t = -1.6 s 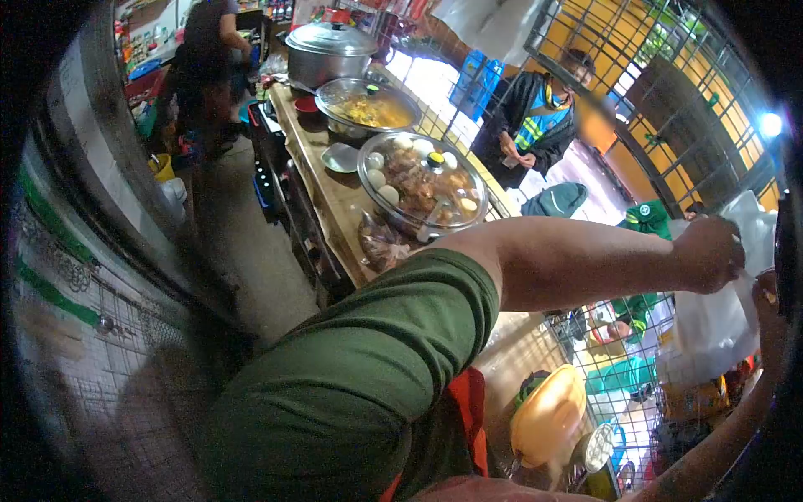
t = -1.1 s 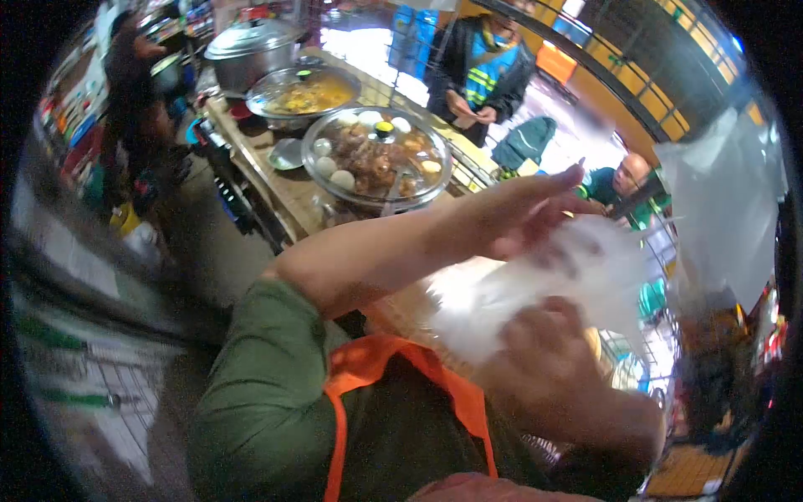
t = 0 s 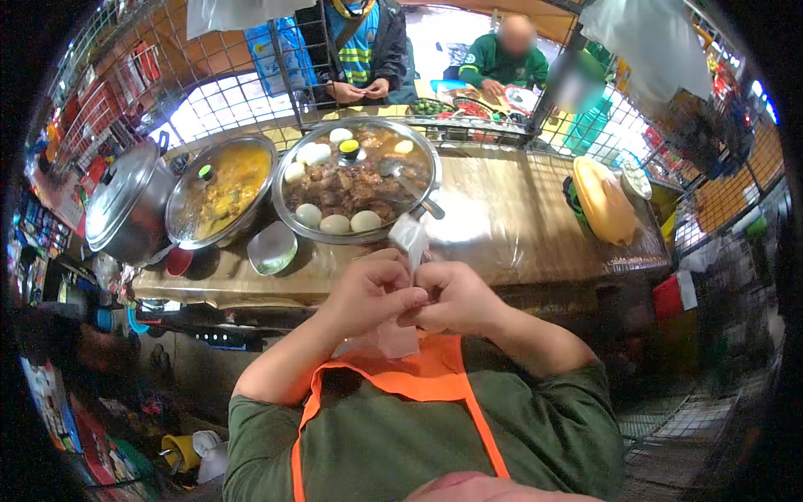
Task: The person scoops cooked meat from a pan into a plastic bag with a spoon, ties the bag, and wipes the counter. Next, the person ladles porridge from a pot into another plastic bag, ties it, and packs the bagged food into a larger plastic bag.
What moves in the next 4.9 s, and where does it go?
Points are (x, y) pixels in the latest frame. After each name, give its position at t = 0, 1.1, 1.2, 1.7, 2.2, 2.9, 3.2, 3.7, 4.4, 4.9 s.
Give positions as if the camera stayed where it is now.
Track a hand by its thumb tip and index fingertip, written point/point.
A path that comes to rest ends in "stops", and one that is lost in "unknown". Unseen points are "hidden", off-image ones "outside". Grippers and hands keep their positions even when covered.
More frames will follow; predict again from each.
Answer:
white plastic carrier bag: (395, 295) (477, 305) (456, 315) (377, 320) (348, 285) (532, 221) (503, 215) (489, 218) (511, 202) (485, 146)
small tied bag of meat: (394, 257) (394, 257) (394, 257) (393, 258) (409, 259) (621, 174) (546, 187) (489, 221) (505, 209) (482, 167)
left hand: (418, 298)/(402, 296) (463, 331)/(464, 326) (427, 356)/(434, 346) (349, 349)/(337, 347) (282, 308)/(277, 286) (513, 196)/(521, 200) (491, 184)/(504, 187) (483, 180)/(489, 180) (547, 191)/(549, 178) (517, 97)/(511, 96)
right hand: (410, 309)/(432, 303) (497, 233)/(488, 210) (469, 263)/(458, 221) (427, 255)/(424, 239) (416, 239)/(417, 236) (632, 147)/(629, 150) (584, 145)/(580, 150) (516, 191)/(522, 187) (554, 165)/(545, 158) (680, 45)/(694, 47)

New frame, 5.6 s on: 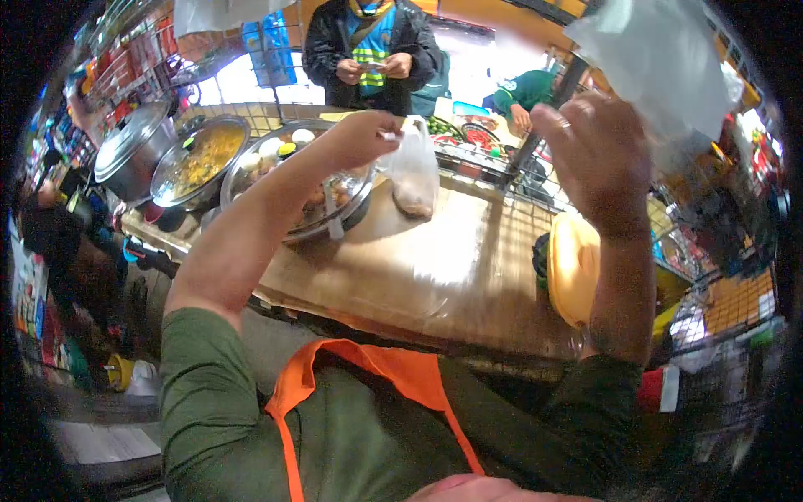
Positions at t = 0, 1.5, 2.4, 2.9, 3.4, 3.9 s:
white plastic carrier bag: (413, 169) (392, 107) stops
large metal pot lid: (128, 139) (128, 139) (134, 145) (150, 143) (210, 156) (199, 159)
left hand: (398, 147)/(393, 138) (109, 243)/(119, 220) (126, 121)/(123, 120) (128, 107)/(133, 98) (193, 127)/(199, 117) (181, 138)/(188, 117)
right hand: (548, 134)/(550, 126) (469, 261)/(475, 255) (221, 209)/(232, 192) (200, 226)/(214, 210) (304, 311)/(317, 304) (420, 264)/(435, 266)

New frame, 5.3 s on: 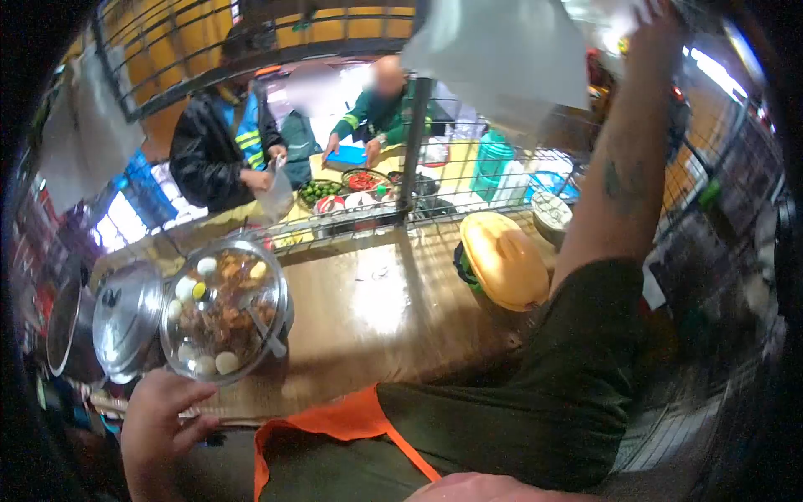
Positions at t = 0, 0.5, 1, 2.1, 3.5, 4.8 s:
clear plastic bag: (624, 25) (178, 401) (104, 430) (145, 419) (85, 419) hidden
small red bowl: (114, 385) (114, 385) (114, 385) (114, 385) (86, 423) hidden
left hand: (214, 421)/(201, 387) (132, 410)/(147, 344) (99, 444)/(95, 437) (141, 428)/(138, 416) (75, 409)/(81, 404) unknown
right hand: (595, 35)/(603, 30) (237, 455)/(219, 434) (118, 431)/(112, 422) (143, 401)/(145, 399) (79, 401)/(84, 405) (44, 320)/(46, 314)

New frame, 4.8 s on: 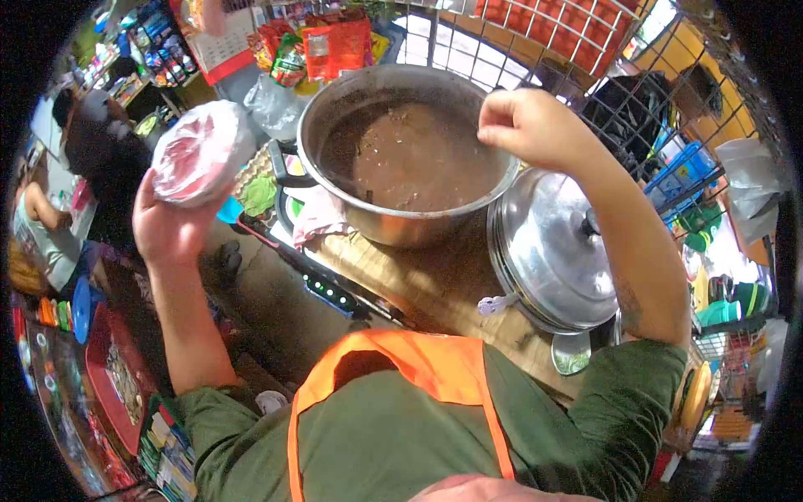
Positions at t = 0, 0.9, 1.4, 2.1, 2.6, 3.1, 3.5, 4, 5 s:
clear plastic bag: (201, 153) (263, 101) (287, 87) (284, 90) (276, 94) (295, 88) (297, 86) (279, 94) (362, 108)
small red bowl: (198, 157) (257, 100) (283, 86) (280, 88) (272, 93) (292, 87) (294, 85) (276, 93) (357, 104)
metal ladle: hidden (390, 143) (464, 140) (436, 104) (401, 125) (426, 106) (438, 129) (406, 168) (431, 102)
left hand: (168, 166)/(198, 136) (229, 91)/(260, 81) (257, 74)/(289, 67) (256, 76)/(287, 70) (248, 80)/(278, 76) (267, 71)/(298, 67) (269, 69)/(300, 66) (251, 81)/(280, 76) (347, 76)/(371, 87)
right hand: (478, 128)/(486, 122) (373, 146)/(377, 132) (492, 115)/(486, 103) (468, 90)/(468, 89) (447, 118)/(449, 114) (485, 99)/(490, 96) (457, 113)/(459, 112) (435, 146)/(435, 143) (498, 93)/(503, 94)

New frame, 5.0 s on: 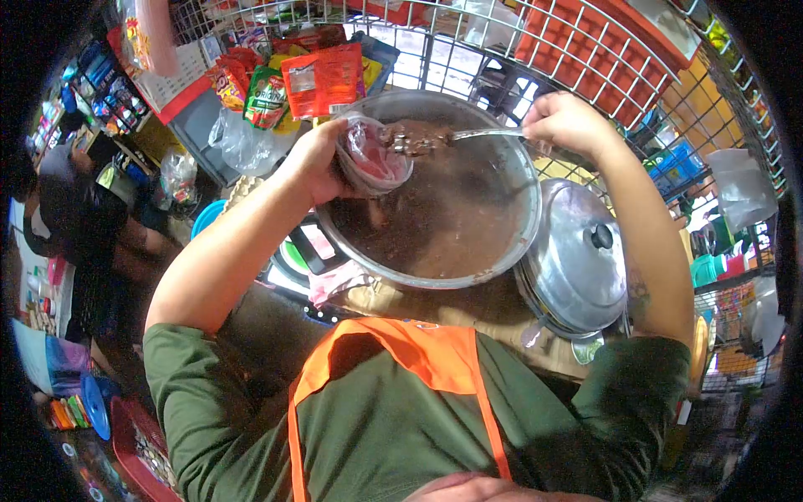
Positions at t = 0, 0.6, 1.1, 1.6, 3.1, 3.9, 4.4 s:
clear plastic bag: (373, 154) (367, 135) (364, 138) (400, 157) (423, 180) (424, 171) (400, 138)
small red bowl: (371, 154) (367, 137) (364, 139) (400, 158) (418, 171) (426, 170) (399, 130)
metal ladle: (445, 137) (413, 102) (489, 211) (504, 248) (517, 256) (517, 256) hidden
left hand: (350, 118)/(379, 127) (335, 104)/(372, 101) (331, 105)/(369, 104) (368, 115)/(412, 124) (376, 174)/(407, 152) (378, 210)/(431, 131) (355, 143)/(393, 106)
right hand: (530, 135)/(530, 132) (519, 130)/(522, 118) (539, 181)/(541, 181) (527, 263)/(535, 254) (468, 158)/(467, 153) (470, 125)/(464, 119) (470, 210)/(469, 197)

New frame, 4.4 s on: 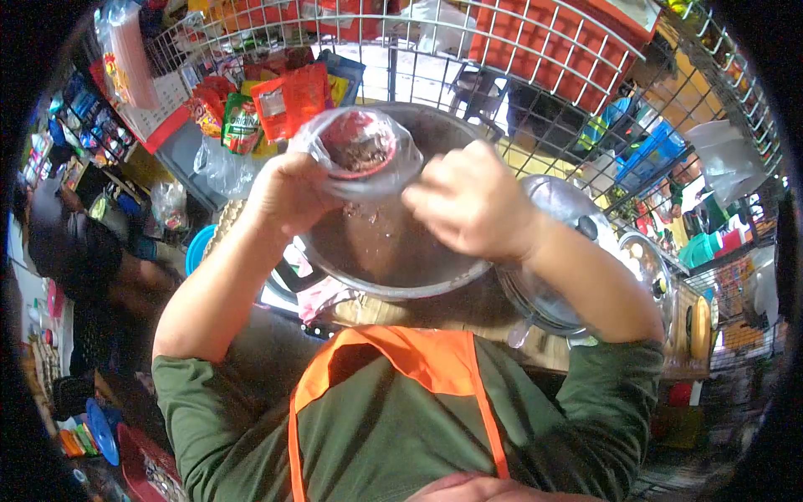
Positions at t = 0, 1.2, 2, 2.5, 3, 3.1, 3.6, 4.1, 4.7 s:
clear plastic bag: (360, 153) (322, 149) (322, 158) (345, 160) (390, 177) (390, 167) (348, 155) (338, 157) (346, 167)
small red bowl: (358, 146) (323, 144) (326, 151) (348, 154) (392, 171) (388, 162) (346, 150) (338, 152) (349, 162)
metal ladle: hidden (439, 187) (427, 229) (467, 180) (428, 155) (419, 139) (472, 187) (435, 251) (461, 208)
left hand: (314, 163)/(353, 122) (290, 158)/(324, 125) (289, 166)/(322, 135) (318, 166)/(350, 133) (358, 178)/(395, 143) (351, 167)/(398, 141) (308, 156)/(355, 130) (301, 162)/(340, 135) (318, 167)/(357, 143)
right hand: (433, 216)/(430, 204) (497, 167)/(496, 168) (487, 197)/(490, 192) (541, 172)/(546, 172) (512, 157)/(519, 155) (509, 146)/(517, 141) (521, 177)/(529, 177) (486, 216)/(487, 209) (534, 189)/(539, 187)

